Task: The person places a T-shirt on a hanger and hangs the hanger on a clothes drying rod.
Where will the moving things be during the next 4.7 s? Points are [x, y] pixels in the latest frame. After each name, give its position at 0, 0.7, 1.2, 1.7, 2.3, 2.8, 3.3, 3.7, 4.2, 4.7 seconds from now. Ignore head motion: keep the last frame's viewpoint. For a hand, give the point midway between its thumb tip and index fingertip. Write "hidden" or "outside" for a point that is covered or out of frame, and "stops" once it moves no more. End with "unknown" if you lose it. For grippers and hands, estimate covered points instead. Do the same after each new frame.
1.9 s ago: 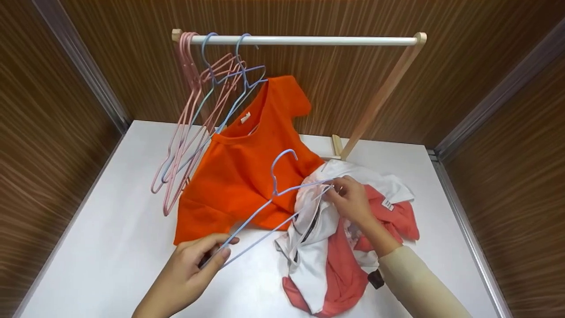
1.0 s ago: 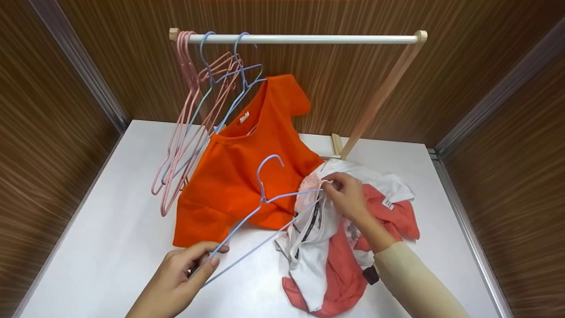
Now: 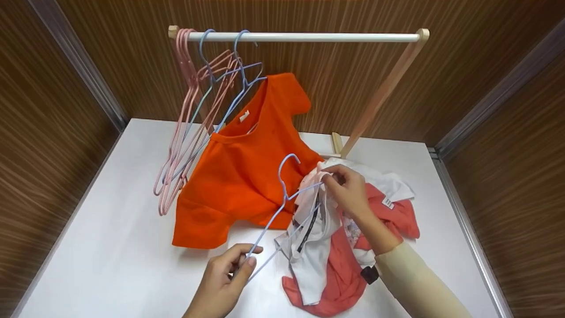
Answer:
blue clothes hanger: [287, 201] [300, 197] [309, 189] [320, 188] [338, 186] [347, 184] [352, 180] [351, 176] [357, 174] [352, 180]
white tank top: [311, 230] [313, 227] [313, 228] [313, 236] [317, 231] [316, 221] [317, 218] [315, 206] [320, 209] [320, 207]
left hand: [264, 252] [279, 250] [292, 242] [301, 238] [308, 236] [306, 236] [304, 243] [299, 246] [297, 249] [297, 243]
right hand: [329, 172] [331, 173] [326, 177] [325, 180] [342, 168] [354, 162] [359, 158] [362, 154] [371, 152] [363, 158]

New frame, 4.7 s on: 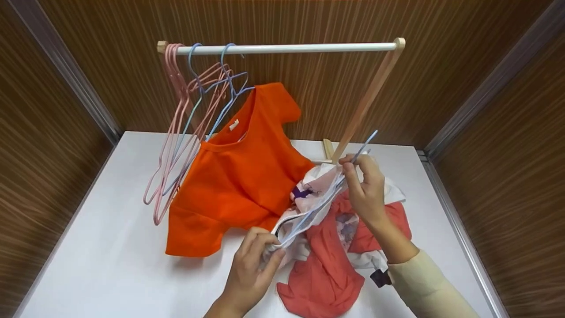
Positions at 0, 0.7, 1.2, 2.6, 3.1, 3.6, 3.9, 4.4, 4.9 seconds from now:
blue clothes hanger: [339, 183] [319, 193] [307, 202] [305, 200] [314, 197] [312, 198] [310, 198] [314, 194] [323, 188]
white tank top: [309, 210] [307, 220] [310, 224] [310, 222] [314, 217] [315, 216] [316, 216] [316, 212] [313, 208]
left hand: [287, 246] [290, 228] [302, 222] [297, 223] [298, 225] [300, 225] [304, 225] [295, 231] [286, 238]
right hand: [348, 161] [325, 177] [310, 189] [318, 190] [327, 181] [321, 185] [319, 187] [327, 176] [336, 169]

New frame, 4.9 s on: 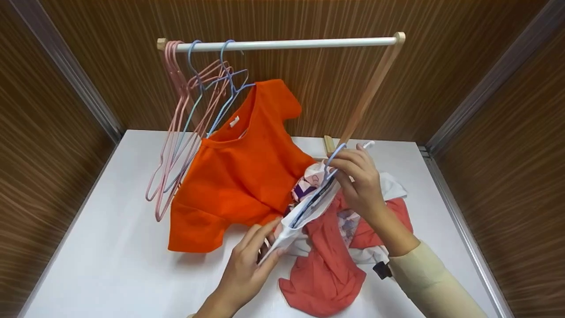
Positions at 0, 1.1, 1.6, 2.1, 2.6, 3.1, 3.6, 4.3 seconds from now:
blue clothes hanger: [323, 184] [317, 186] [317, 185] [318, 179] [310, 158] [289, 116] [275, 90] [268, 87]
white tank top: [313, 203] [313, 201] [312, 198] [309, 197] [300, 205] [289, 199] [284, 185] [280, 177]
left hand: [287, 234] [295, 225] [293, 230] [293, 224] [297, 204] [291, 163] [279, 130] [272, 118]
right hand: [337, 164] [336, 164] [351, 153] [348, 147] [337, 131] [306, 107] [289, 87] [281, 88]

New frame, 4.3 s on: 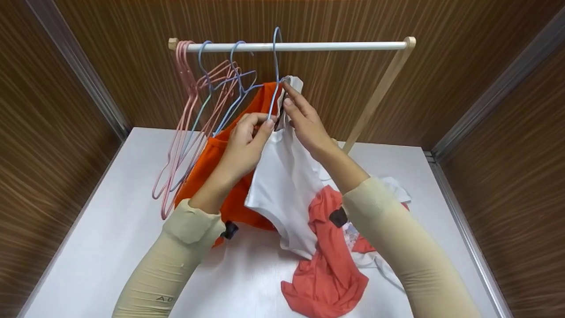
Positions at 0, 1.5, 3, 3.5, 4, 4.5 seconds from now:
left hand: [280, 120] [273, 131] [195, 135] [198, 137] [196, 136] [189, 145]
right hand: [290, 90] [296, 103] [368, 185] [366, 194] stops

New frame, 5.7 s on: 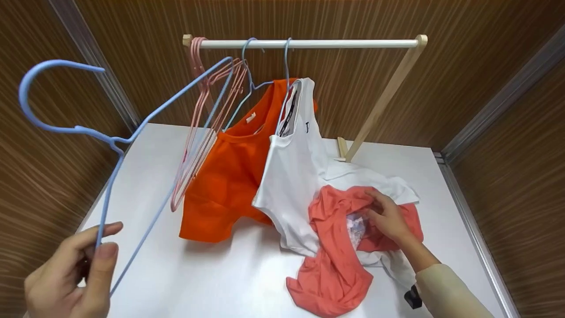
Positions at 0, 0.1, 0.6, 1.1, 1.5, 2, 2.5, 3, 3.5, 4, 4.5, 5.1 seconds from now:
blue clothes hanger: [122, 148] [134, 148] [242, 173] [276, 182] [285, 185] [285, 185] [290, 198] [295, 202] [296, 198] [319, 202] [327, 204] [330, 204]
coral pink T-shirt: [341, 244] [341, 244] [341, 244] [341, 244] [345, 240] [350, 227] stops
left hand: [117, 234] [127, 236] [214, 244] [248, 243] [257, 244] [257, 245] [257, 252] [262, 253] [276, 252] [296, 257] [304, 259] [307, 258]
right hand: [369, 198] [366, 199] [358, 203] [346, 201] [356, 187] [367, 162] unknown

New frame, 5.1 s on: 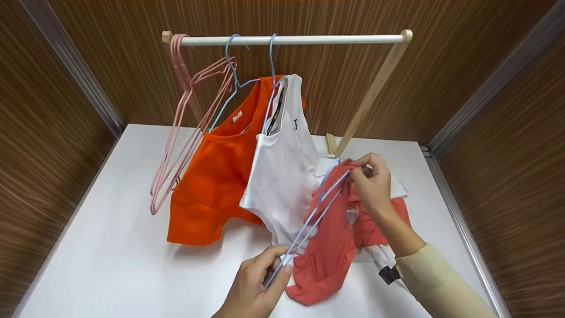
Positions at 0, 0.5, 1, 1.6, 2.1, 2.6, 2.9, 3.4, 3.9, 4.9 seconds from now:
blue clothes hanger: [320, 203] [319, 201] [311, 200] [302, 200] [296, 194] [299, 196] [324, 200] [318, 204] [319, 201] [304, 190]
left hand: [298, 258] [298, 256] [291, 253] [283, 253] [278, 247] [281, 250] [293, 258] [292, 256] [295, 252] [283, 243]
right hand: [359, 165] [349, 172] [353, 165] [352, 163] [343, 193] [352, 181] [345, 175] [356, 169] [343, 182] unknown

